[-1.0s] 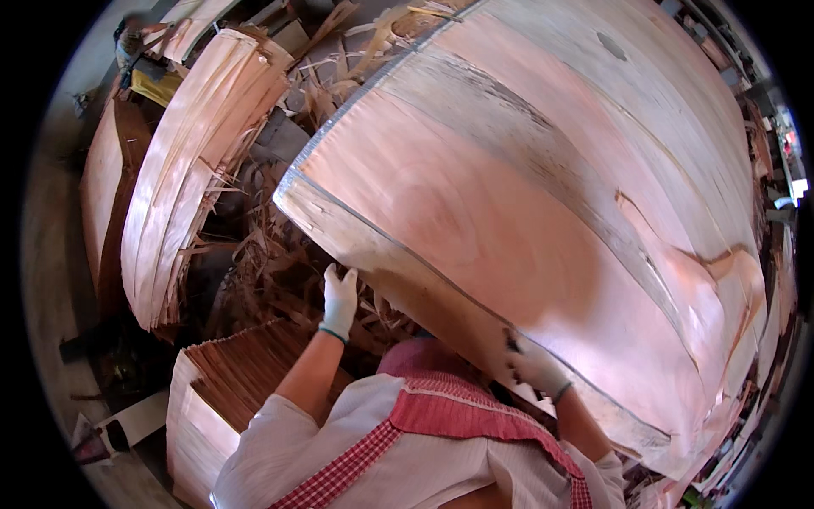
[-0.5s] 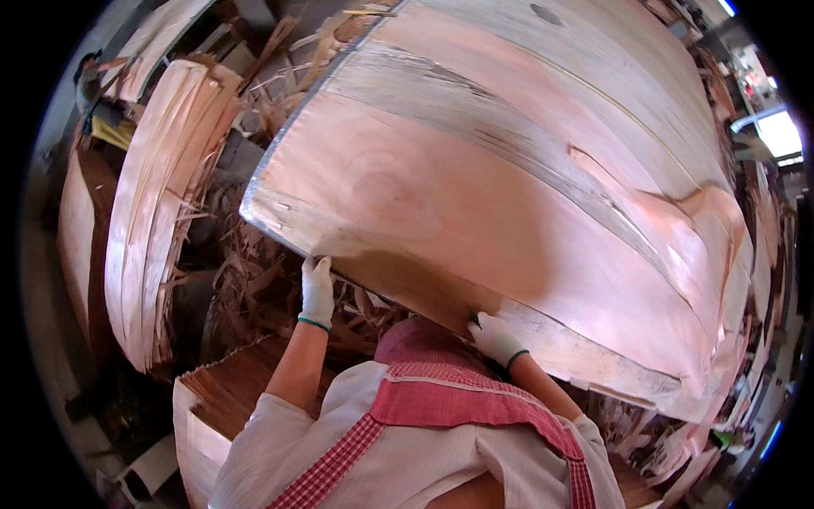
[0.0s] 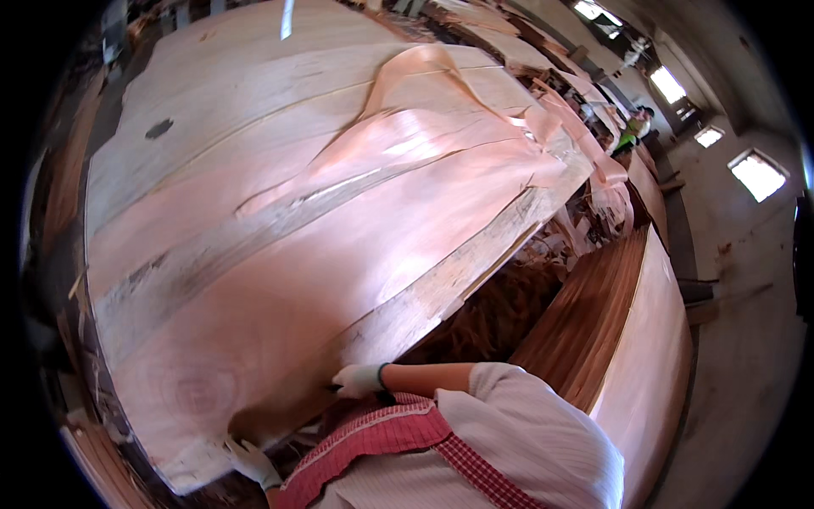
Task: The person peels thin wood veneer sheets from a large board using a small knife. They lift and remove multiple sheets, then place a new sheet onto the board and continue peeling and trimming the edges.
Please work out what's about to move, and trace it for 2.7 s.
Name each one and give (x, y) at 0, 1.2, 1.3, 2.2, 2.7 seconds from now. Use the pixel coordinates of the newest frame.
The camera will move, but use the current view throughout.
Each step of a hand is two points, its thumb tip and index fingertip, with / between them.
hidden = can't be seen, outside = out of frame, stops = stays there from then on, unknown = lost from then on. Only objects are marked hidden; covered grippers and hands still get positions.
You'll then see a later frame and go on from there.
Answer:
long narrow pale veneer strip: (375, 337) (397, 329) stops
small dark knife: (333, 386) (358, 114) (395, 170) (412, 303) (422, 368)
white tape strip: (287, 18) (317, 2) (346, 27) (429, 231) (411, 387)
left hand: (242, 444)/(225, 434) (250, 328)/(237, 316) (270, 255)/(250, 236) (426, 55)/(435, 70) (388, 355)/(393, 336)
right hand: (338, 393)/(342, 388) (335, 63)/(339, 73) (369, 121)/(370, 133) (483, 380)/(486, 376) (406, 376)/(401, 371)

